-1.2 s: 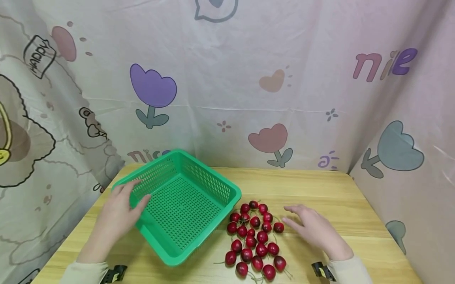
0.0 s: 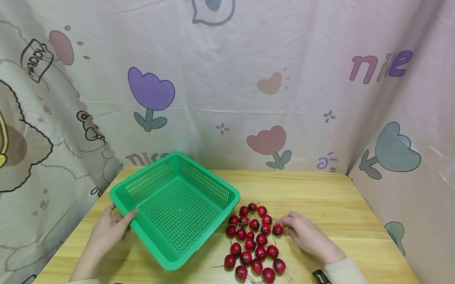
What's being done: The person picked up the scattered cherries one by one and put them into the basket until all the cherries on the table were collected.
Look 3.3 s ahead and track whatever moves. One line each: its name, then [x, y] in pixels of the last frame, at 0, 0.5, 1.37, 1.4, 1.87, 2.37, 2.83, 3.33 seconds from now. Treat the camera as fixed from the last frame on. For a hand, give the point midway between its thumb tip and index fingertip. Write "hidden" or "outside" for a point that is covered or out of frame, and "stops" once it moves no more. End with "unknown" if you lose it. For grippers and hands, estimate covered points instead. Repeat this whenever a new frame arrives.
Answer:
left hand: [116, 206] [117, 210] [112, 214] [111, 213] [98, 202] [98, 190] [102, 188] unknown

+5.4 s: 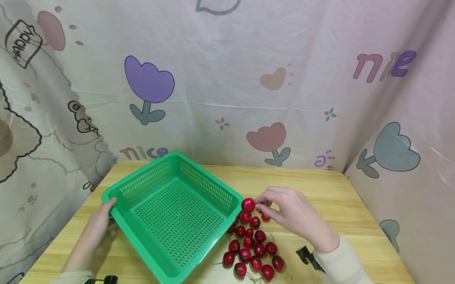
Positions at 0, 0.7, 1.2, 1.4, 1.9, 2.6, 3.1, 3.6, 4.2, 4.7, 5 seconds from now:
pair of red cherries: [247, 210] [240, 208] [231, 200] [226, 195] [213, 199] [206, 209] [212, 213] [212, 215] [211, 227] stops
right hand: [252, 210] [243, 204] [233, 196] [229, 194] [214, 194] [203, 202] [203, 209] [201, 211] [204, 208] [222, 201] [235, 201]

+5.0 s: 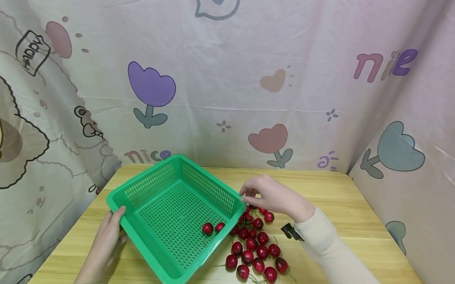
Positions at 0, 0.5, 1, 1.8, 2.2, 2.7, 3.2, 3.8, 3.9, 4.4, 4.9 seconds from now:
red cherry: [243, 233] [243, 233] [243, 233] [242, 235] [244, 237] [250, 239] [250, 230] [250, 226] [251, 225] [255, 216] [255, 210]
right hand: [236, 202] [244, 216] [238, 228] [232, 230] [235, 234] [244, 235] [250, 228] [250, 224] [250, 222] [252, 211] [252, 206]

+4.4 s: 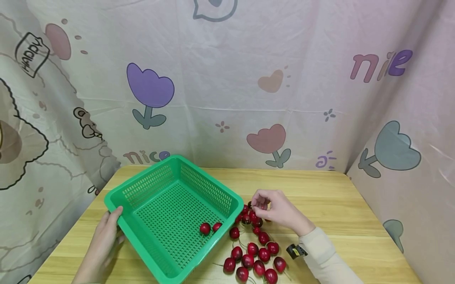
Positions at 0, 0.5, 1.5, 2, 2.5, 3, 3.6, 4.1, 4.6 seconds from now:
red cherry: [252, 215] [253, 210] [240, 200] [229, 203] [222, 209] [216, 210] stops
right hand: [250, 211] [250, 205] [237, 195] [225, 197] [215, 206] [215, 207] [241, 192] [250, 196] [253, 203]

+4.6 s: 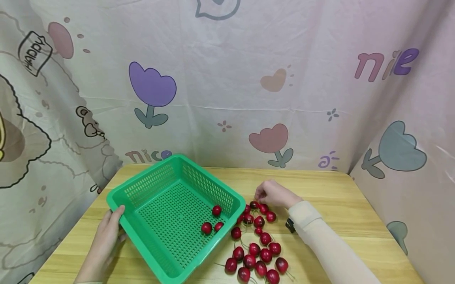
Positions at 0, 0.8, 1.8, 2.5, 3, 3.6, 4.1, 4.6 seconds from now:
red cherry: [254, 205] [255, 205] [259, 197] [259, 196] [260, 194] [254, 191] [243, 190] [225, 197]
right hand: [255, 203] [256, 206] [262, 204] [261, 204] [262, 202] [257, 200] [246, 200] [228, 205]

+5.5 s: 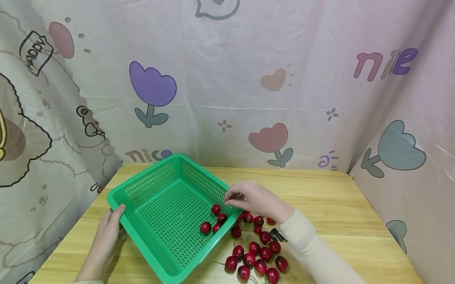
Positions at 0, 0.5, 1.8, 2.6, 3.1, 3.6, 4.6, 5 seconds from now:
red cherry: [247, 208] [247, 208] hidden [250, 210] [251, 210] [259, 214] [258, 207] [254, 204]
right hand: [220, 206] [242, 191] [231, 215] [245, 217] [247, 213] [249, 206] [255, 200] [252, 196]

